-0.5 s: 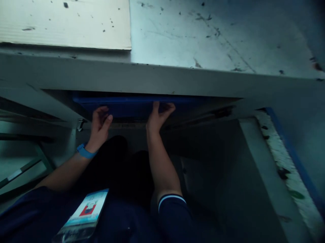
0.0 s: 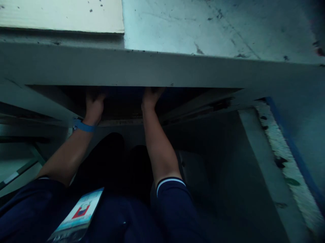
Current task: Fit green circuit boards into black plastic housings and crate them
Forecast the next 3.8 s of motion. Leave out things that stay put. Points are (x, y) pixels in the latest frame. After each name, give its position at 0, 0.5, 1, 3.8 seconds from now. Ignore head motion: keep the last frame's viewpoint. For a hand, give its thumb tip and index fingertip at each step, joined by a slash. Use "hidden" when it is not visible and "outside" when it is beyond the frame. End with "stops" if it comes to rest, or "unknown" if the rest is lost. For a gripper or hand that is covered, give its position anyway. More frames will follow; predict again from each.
blue plastic tray of housings with circuit boards: (127, 95) (127, 92) (118, 94) hidden
blue oven door with metal latch: (264, 172) (264, 172) (264, 172) (128, 136)
left hand: (106, 91)/(99, 83) (109, 85)/(102, 78) (127, 143)/(127, 139) outside
right hand: (150, 79)/(164, 75) (148, 77)/(160, 72) (150, 82)/(155, 78) (106, 157)/(114, 157)

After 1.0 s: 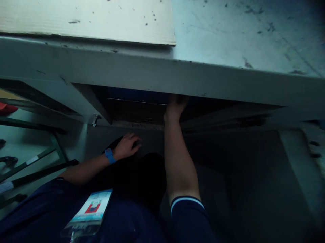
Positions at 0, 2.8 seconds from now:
blue oven door with metal latch: (287, 186) (147, 140)
left hand: (141, 146)/(141, 142) outside
right hand: (176, 89)/(180, 85) (118, 156)/(125, 158)

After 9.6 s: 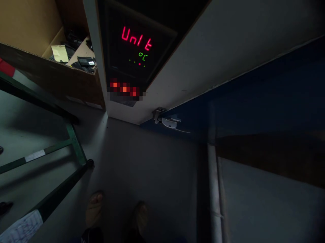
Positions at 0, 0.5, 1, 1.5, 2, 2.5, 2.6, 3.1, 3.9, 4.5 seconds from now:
blue oven door with metal latch: (249, 108) (249, 108) (249, 108) (278, 111) (277, 105) hidden hidden hidden hidden hidden
green-framed cart with white top: (38, 152) (38, 152) (38, 152) (38, 152) (38, 152) (38, 152) (38, 152) outside outside hidden

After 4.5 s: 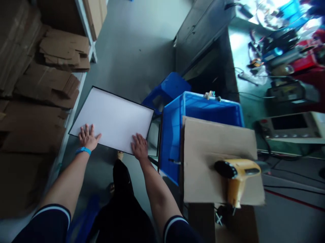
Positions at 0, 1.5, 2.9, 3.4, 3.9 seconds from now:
green-framed cart with white top: (113, 119) outside outside outside outside
left hand: (100, 134)/(92, 125) outside outside outside outside
right hand: (133, 143)/(133, 136) outside outside outside outside

